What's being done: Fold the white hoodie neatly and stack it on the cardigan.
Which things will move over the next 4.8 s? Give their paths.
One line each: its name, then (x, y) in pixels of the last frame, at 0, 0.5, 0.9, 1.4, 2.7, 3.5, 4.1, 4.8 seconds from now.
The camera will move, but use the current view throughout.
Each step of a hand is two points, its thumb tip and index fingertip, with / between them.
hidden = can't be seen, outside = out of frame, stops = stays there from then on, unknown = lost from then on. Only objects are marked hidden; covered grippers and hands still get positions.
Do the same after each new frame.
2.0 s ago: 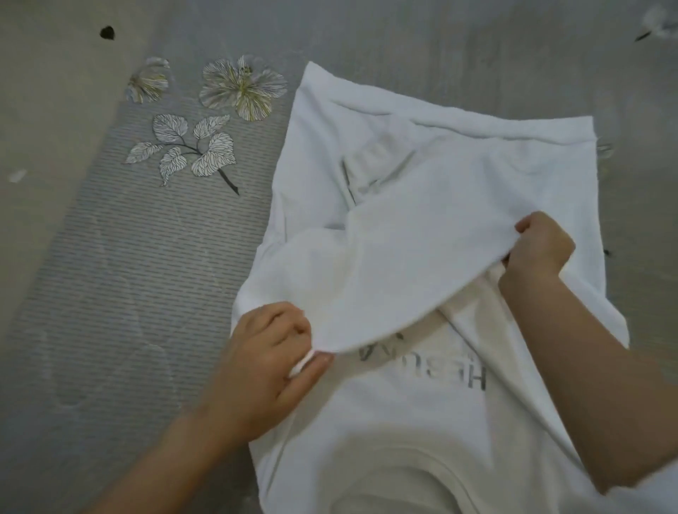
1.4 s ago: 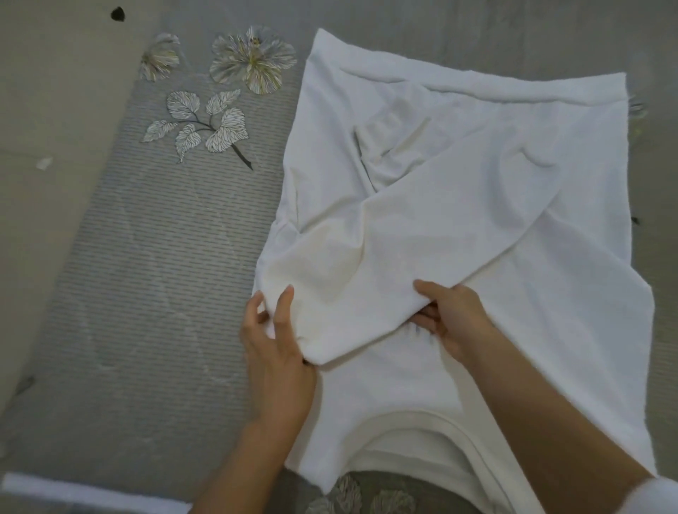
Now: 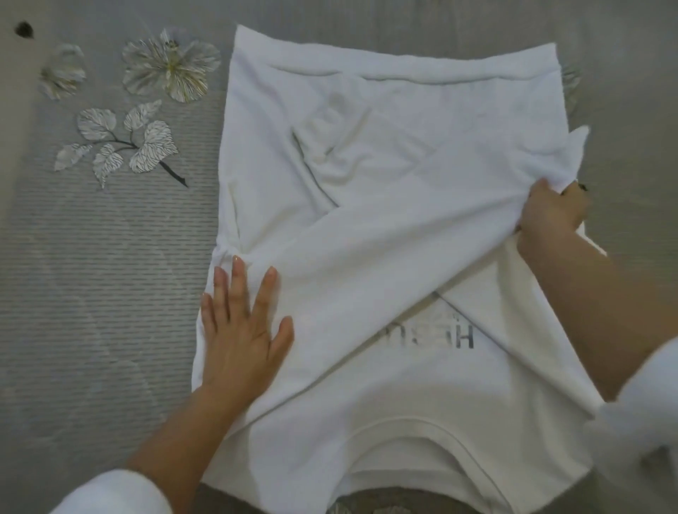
white long-sleeve sweatshirt: (394, 265) (401, 263) (400, 269) (409, 283) (440, 339) (431, 288) (422, 286) (436, 290)
left hand: (286, 321)/(269, 271) (286, 321)/(277, 274) (308, 391)/(297, 335) (253, 513)/(305, 442) (305, 237)/(301, 243) (375, 250)/(362, 214) (494, 339)/(464, 301) (507, 332)/(475, 289)
right hand: (531, 186)/(533, 176) (345, 257)/(364, 212) (408, 347)/(411, 296) (543, 489)/(506, 421) (595, 242)/(589, 252) (505, 252)/(513, 214) (590, 299)/(586, 261) (628, 309)/(594, 303)

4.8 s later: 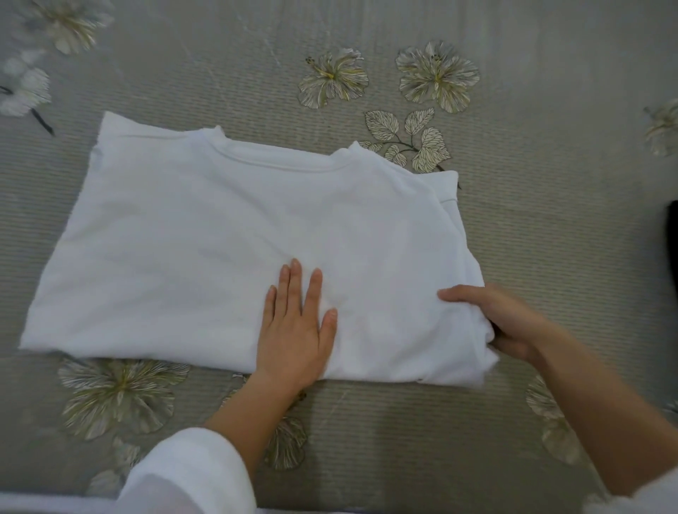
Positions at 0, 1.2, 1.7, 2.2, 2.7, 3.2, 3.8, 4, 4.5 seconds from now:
white long-sleeve sweatshirt: (265, 260) (121, 238) (122, 240) (136, 247) (138, 252) (105, 364) (98, 355) (122, 353) (141, 345)
left hand: (331, 309)/(311, 266) outside/(45, 287) (19, 323)/outside outside (43, 334)/(34, 326) outside outside (41, 328)/(24, 292) (46, 343)/outside
right hand: (436, 297)/(427, 292) (46, 252)/(69, 233) (139, 360)/(171, 311) (195, 372)/(197, 341) (205, 381)/(194, 349) (142, 281)/(155, 244) (150, 235)/(165, 204) (158, 283)/(147, 246) (252, 260)/(285, 254)

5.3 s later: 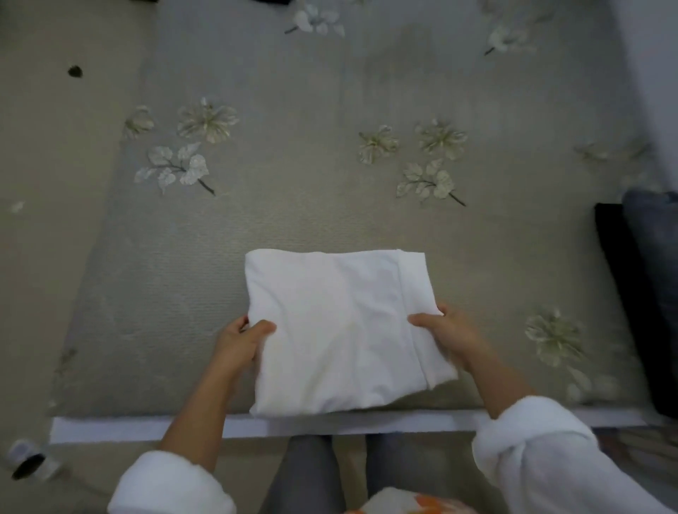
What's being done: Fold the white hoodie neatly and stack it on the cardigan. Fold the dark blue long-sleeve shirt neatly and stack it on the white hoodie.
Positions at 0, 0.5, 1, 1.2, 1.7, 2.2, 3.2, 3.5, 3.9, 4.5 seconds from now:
white long-sleeve sweatshirt: (341, 329) outside outside outside outside outside outside hidden hidden hidden
left hand: (273, 325)/(269, 318) (499, 277)/(489, 265) outside outside outside outside (382, 359)/(369, 327) (72, 458)/(58, 411) outside outside
right hand: (408, 316)/(413, 308) (646, 354)/(650, 348) outside outside outside outside (438, 341)/(442, 294) (197, 394)/(198, 333) outside outside

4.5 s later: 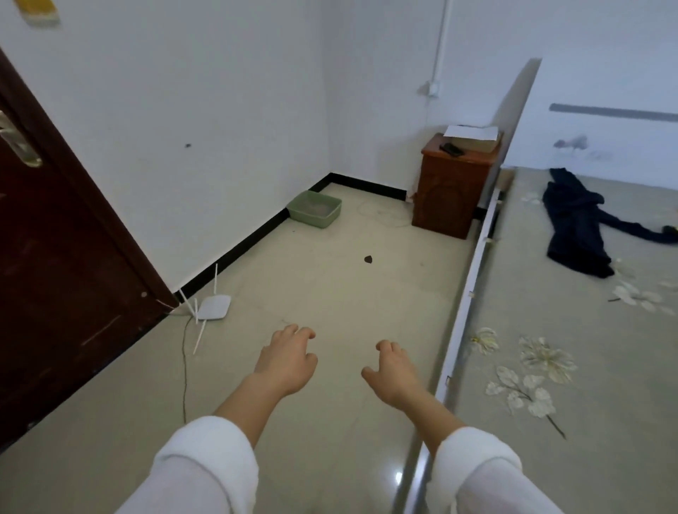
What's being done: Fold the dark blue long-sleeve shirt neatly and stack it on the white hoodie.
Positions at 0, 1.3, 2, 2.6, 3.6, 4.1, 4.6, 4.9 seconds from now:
dark blue long-sleeve shirt: (576, 223) (576, 223) (576, 223) (569, 229) (619, 193) outside (625, 193) (621, 189)
left hand: (311, 348)/(313, 328) (469, 164)/(472, 163) (535, 151)/(537, 154) (553, 176)/(549, 180) (621, 126)/(631, 127) (675, 92)/outside (674, 101)/outside (664, 101)/outside
right hand: (364, 365)/(378, 345) (497, 180)/(512, 182) (555, 166)/(567, 169) (570, 185)/(584, 184) (654, 122)/(654, 124) outside (654, 125)/outside outside

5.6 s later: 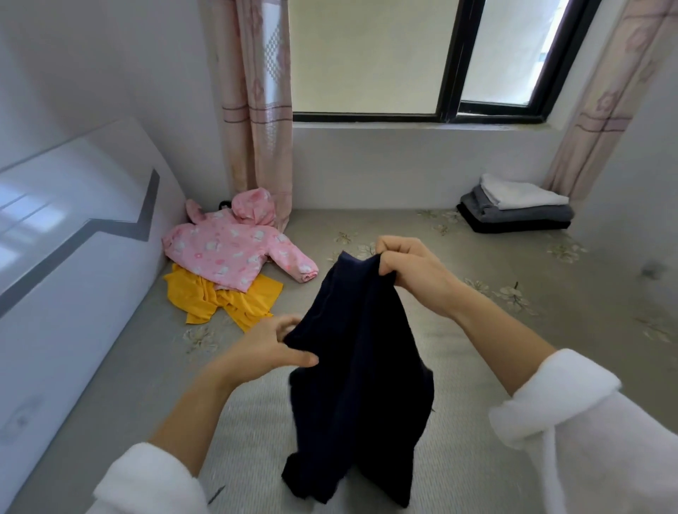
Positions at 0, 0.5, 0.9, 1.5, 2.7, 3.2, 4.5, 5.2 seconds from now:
dark blue long-sleeve shirt: (360, 376) (391, 341) (375, 348) (341, 327) (344, 404) (339, 408) (332, 413) (342, 407)
left hand: (316, 362)/(321, 325) (364, 328)/(366, 313) (310, 248)/(324, 253) (227, 239)/(222, 234) outside/(260, 495) outside/(329, 513) (406, 478)/(396, 451) (431, 474)/(416, 445)
right hand: (380, 271)/(396, 263) (414, 242)/(431, 239) (443, 312)/(453, 296) (467, 248)/(465, 249) (446, 492)/(441, 461) outside/(383, 512) (502, 424)/(503, 429) (474, 389)/(473, 392)

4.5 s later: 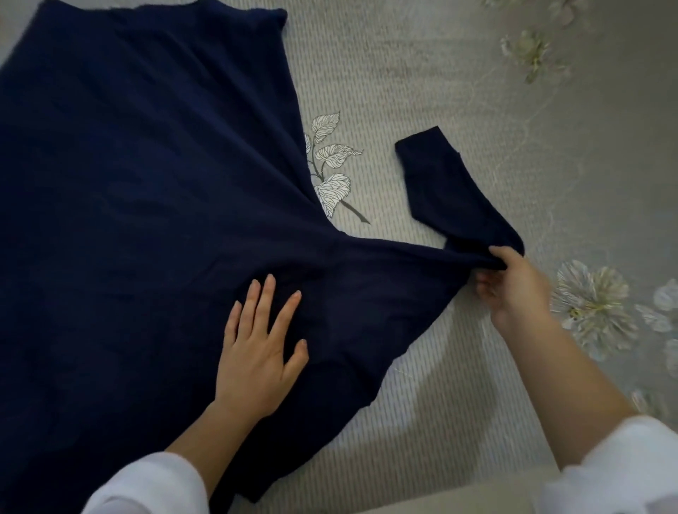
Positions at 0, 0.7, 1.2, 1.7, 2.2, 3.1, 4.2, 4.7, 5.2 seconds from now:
dark blue long-sleeve shirt: (164, 238) (182, 227) (161, 252) (126, 267) (140, 256) (164, 245) (139, 215) (161, 190) (161, 186)
left hand: (301, 339)/(291, 294) (347, 331)/(328, 283) (368, 363)/(345, 303) (345, 408)/(357, 370) (213, 185)/(183, 156) (90, 118)/(89, 103) outside/(25, 73) (20, 26)/(54, 38) outside
right hand: (490, 245)/(488, 252) (455, 184)/(450, 188) (534, 205)/(588, 200) (245, 284)/(208, 245) (240, 301)/(240, 221) (235, 245)/(258, 203) (179, 111)/(197, 87) (253, 23)/(267, 37) (284, 10)/(278, 3)

